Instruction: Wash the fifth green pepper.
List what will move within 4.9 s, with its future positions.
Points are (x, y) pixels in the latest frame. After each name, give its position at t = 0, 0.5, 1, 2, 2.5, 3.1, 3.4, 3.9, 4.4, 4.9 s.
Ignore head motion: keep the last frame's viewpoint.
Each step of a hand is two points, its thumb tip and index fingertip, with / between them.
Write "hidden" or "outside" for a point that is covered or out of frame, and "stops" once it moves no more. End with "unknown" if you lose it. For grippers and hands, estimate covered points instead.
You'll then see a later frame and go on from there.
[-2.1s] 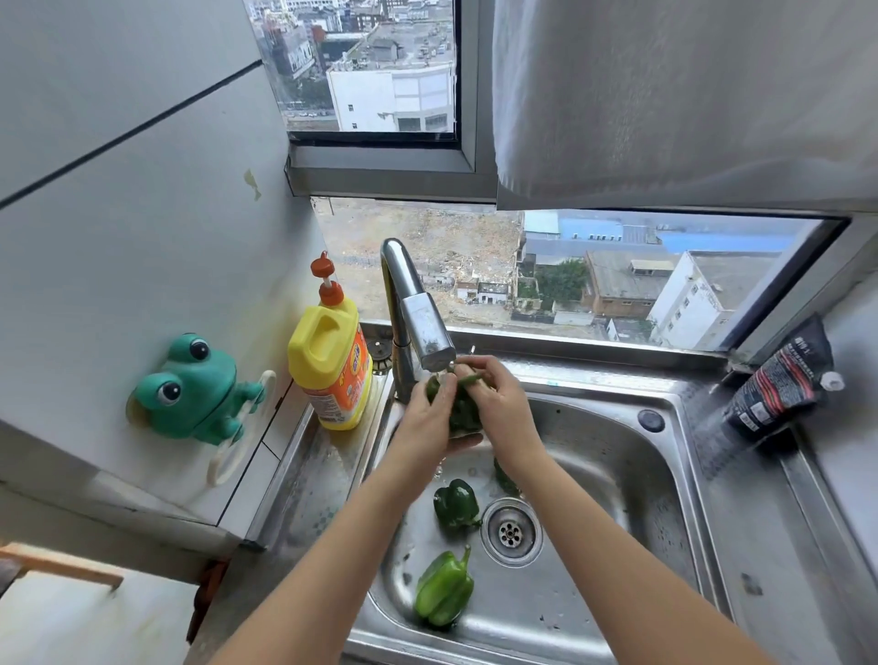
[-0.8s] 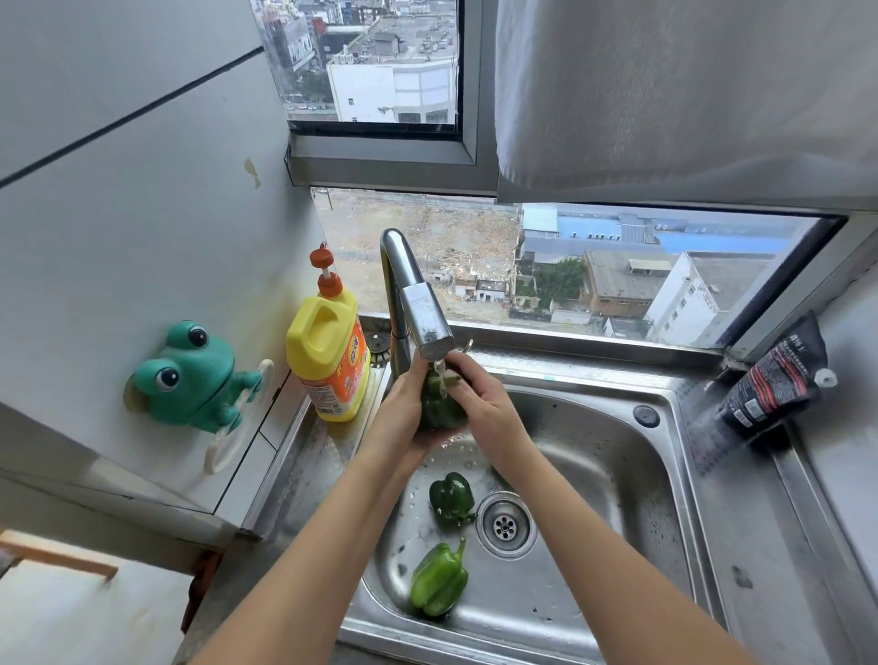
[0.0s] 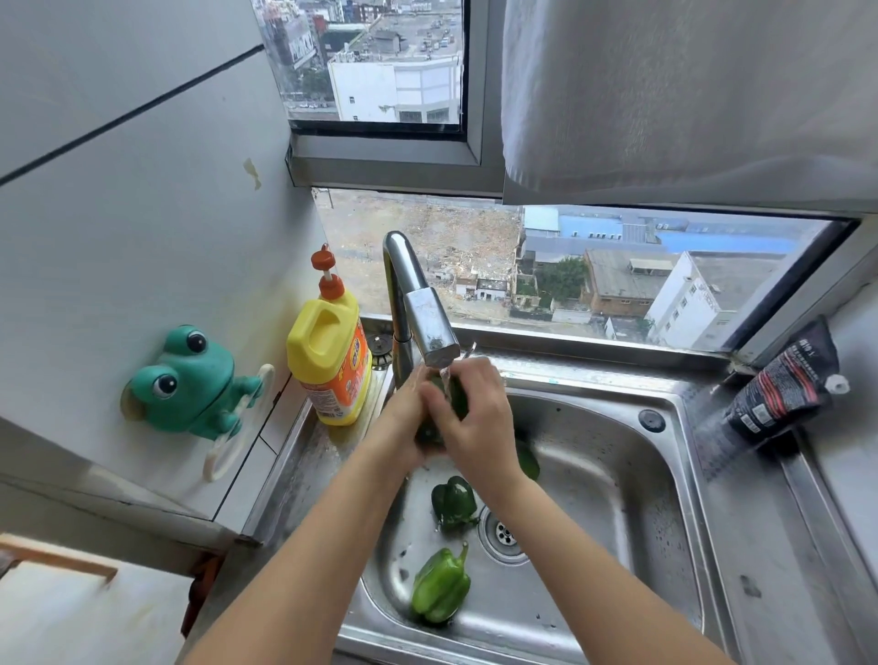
round green bell pepper: (442, 407) (445, 409) (435, 403) (453, 426) (447, 432) (434, 444) (447, 461) (526, 464) (586, 505) outside
thin chrome faucet lever: (471, 351) (471, 351) (471, 351) (471, 351) (463, 342) (448, 336) (448, 343) (449, 357) stops
left hand: (435, 370)/(456, 384) (424, 371)/(435, 374) (434, 366)/(455, 374) (478, 428)/(461, 415) (471, 470)/(450, 409) (462, 482)/(437, 422) (482, 501)/(447, 437) (502, 489)/(497, 407) (503, 492)/(521, 463) outside
right hand: (427, 385)/(433, 383) (443, 360)/(430, 365) (424, 388)/(431, 371) (476, 359)/(476, 372) (453, 362)/(454, 352) (442, 359)/(455, 332) (439, 413)/(446, 390) (509, 503)/(513, 431) (552, 526)/(593, 458) outside

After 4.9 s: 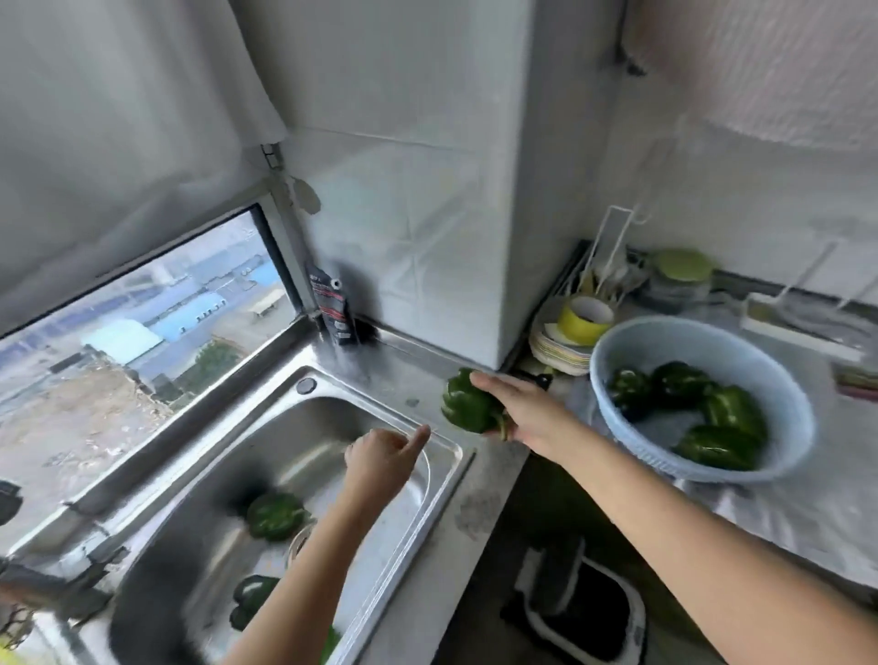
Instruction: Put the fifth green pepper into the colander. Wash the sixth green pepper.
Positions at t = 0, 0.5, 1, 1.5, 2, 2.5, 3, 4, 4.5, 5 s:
round green bell pepper: (471, 402) (711, 381) (699, 403) (710, 409) hidden hidden hidden hidden hidden hidden
long light-green bell pepper: (331, 643) (331, 643) (331, 643) (331, 643) (331, 643) (331, 643) (320, 650) (176, 529) (161, 528) (162, 547)
thin chrome faucet lever: (88, 518) (88, 518) (88, 518) (88, 518) (88, 518) (88, 518) (88, 518) (72, 479) (85, 489) (89, 473)
left hand: (430, 422)/(407, 475) (632, 413)/(630, 395) (650, 427)/(650, 402) (579, 414)/(574, 395) (367, 527)/(352, 525) outside outside (147, 525)/(184, 511) (118, 523)/(177, 507) (117, 544)/(161, 528)
right hand: (467, 378)/(465, 386) (679, 378)/(703, 372) (689, 419)/(685, 376) (626, 350)/(633, 348) (389, 456)/(407, 448) (314, 595)/(328, 580) outside/(323, 622) (51, 504)/(86, 490) (91, 495)/(103, 494) (169, 504)/(161, 518)

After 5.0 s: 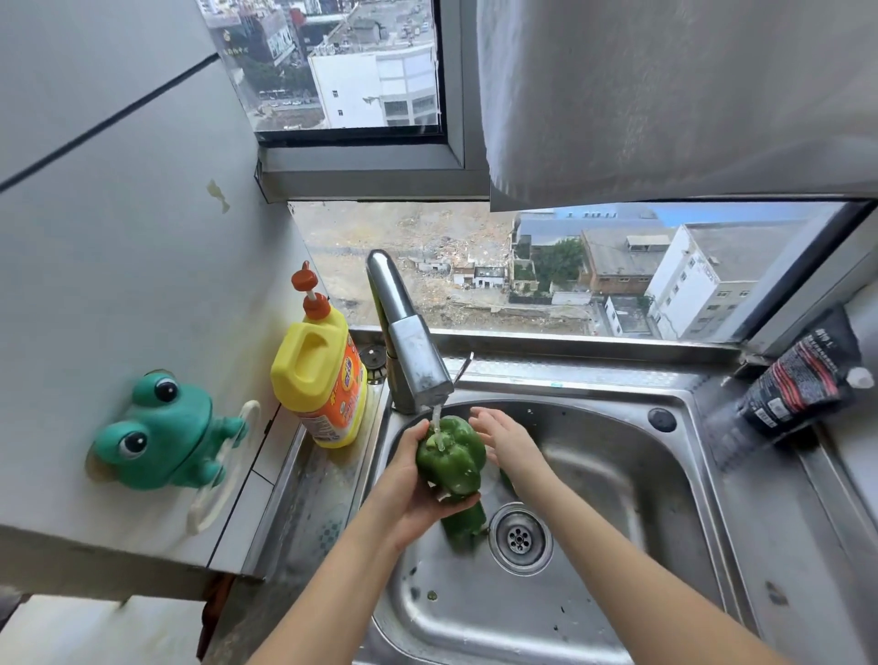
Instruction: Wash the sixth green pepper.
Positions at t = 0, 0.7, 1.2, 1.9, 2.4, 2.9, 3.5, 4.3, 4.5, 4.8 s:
long light-green bell pepper: (451, 457) (450, 439) (447, 444) (414, 406) (417, 404) (433, 421) (433, 430) (431, 433) (440, 422) (420, 415)
left hand: (436, 425)/(462, 438) (423, 397)/(461, 418) (420, 392)/(453, 418) (434, 384)/(424, 385) (421, 385)/(430, 387) (418, 378)/(441, 385) (428, 397)/(436, 397) (420, 377)/(452, 393) (422, 372)/(436, 381) (404, 374)/(437, 377)
right hand: (478, 418)/(465, 416) (435, 387)/(435, 410) (435, 388)/(436, 409) (438, 367)/(420, 366) (444, 379)/(432, 383) (440, 379)/(420, 392) (436, 373)/(420, 390) (430, 380)/(428, 392) (422, 371)/(419, 395) (430, 380)/(409, 385)

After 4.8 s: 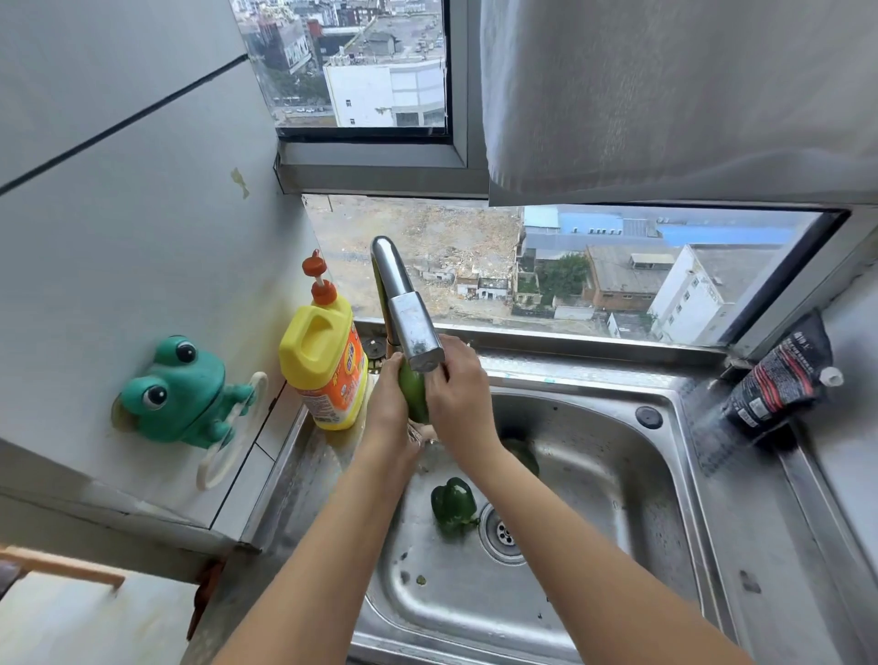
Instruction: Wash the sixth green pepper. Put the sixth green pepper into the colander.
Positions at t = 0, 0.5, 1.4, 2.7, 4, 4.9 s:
long light-green bell pepper: (416, 391) (459, 436) hidden (511, 497) outside hidden
left hand: (402, 354)/(433, 357) (453, 389)/(471, 408) unknown
right hand: (426, 357)/(406, 362) (453, 371)/(439, 401) (448, 361)/(448, 368) (539, 499)/(510, 469) outside outside

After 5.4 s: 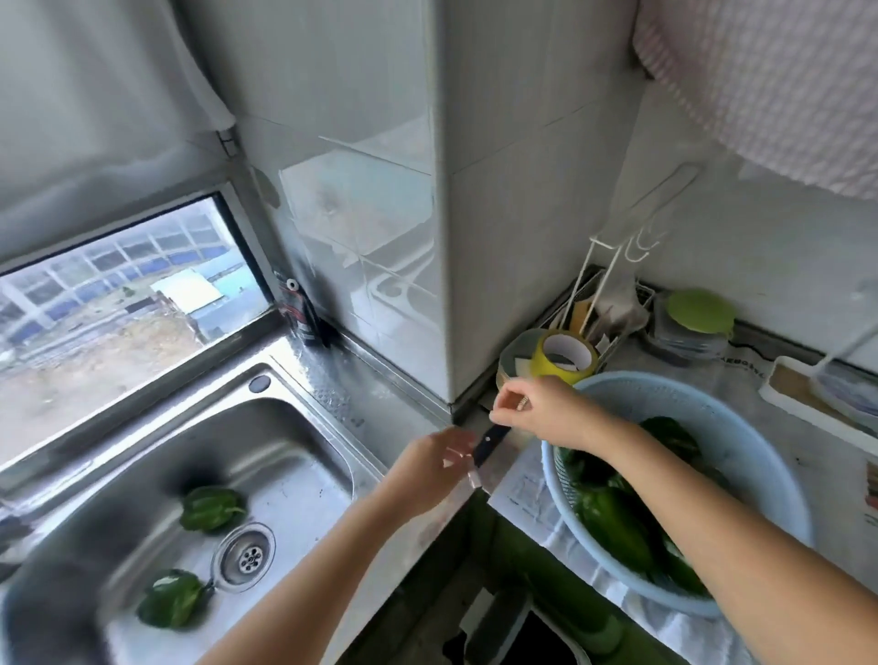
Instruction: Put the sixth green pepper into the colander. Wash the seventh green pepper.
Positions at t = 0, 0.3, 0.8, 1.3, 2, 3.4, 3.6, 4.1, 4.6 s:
plump green bell pepper: (213, 509) (213, 509) (213, 509) (207, 515) (240, 521) (45, 587) (40, 593) (68, 576) outside
left hand: (468, 457)/(478, 434) (340, 478)/(341, 476) (87, 652)/(91, 634) outside outside/(42, 656) outside/(14, 545) outside outside outside
right hand: (491, 412)/(500, 416) (331, 402)/(351, 431) (213, 522)/(209, 518) (197, 525)/(165, 500) (191, 543)/(222, 496) outside/(1, 495) outside/(13, 515) outside outside

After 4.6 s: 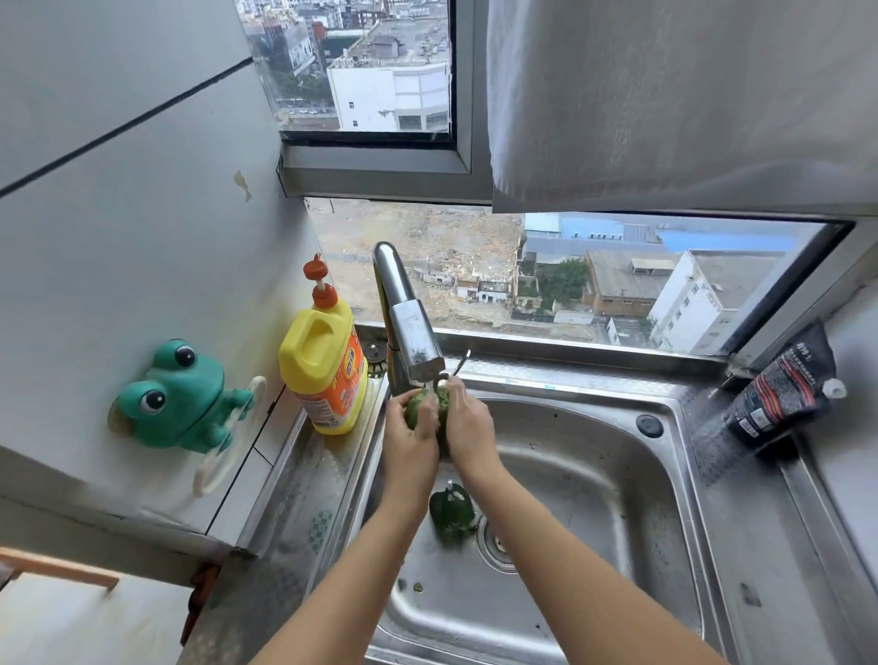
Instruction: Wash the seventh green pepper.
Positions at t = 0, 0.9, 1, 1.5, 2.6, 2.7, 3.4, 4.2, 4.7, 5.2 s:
plump green bell pepper: (428, 411) (453, 423) (450, 416) (422, 417) (434, 422) (433, 422) (448, 401) (429, 455) (411, 453) (418, 473)
thin chrome faucet lever: (461, 363) (461, 363) (461, 363) (461, 363) hidden hidden hidden (462, 357) (448, 343) (451, 346)
left hand: (429, 391)/(432, 399) (438, 393)/(453, 393) (437, 391)/(452, 388) (424, 391)/(452, 392) (416, 380)/(428, 387) (414, 381)/(423, 389) (423, 354)/(440, 367) (454, 478)/(433, 434) (435, 478)/(414, 431) (443, 493)/(421, 455)
right hand: (446, 384)/(425, 404) (443, 376)/(433, 395) (448, 371)/(438, 387) (422, 389)/(421, 387) (442, 364)/(434, 355) (433, 372)/(425, 364) (464, 354)/(432, 365) (444, 362)/(455, 350) (444, 365)/(446, 338) (435, 372)/(451, 350)

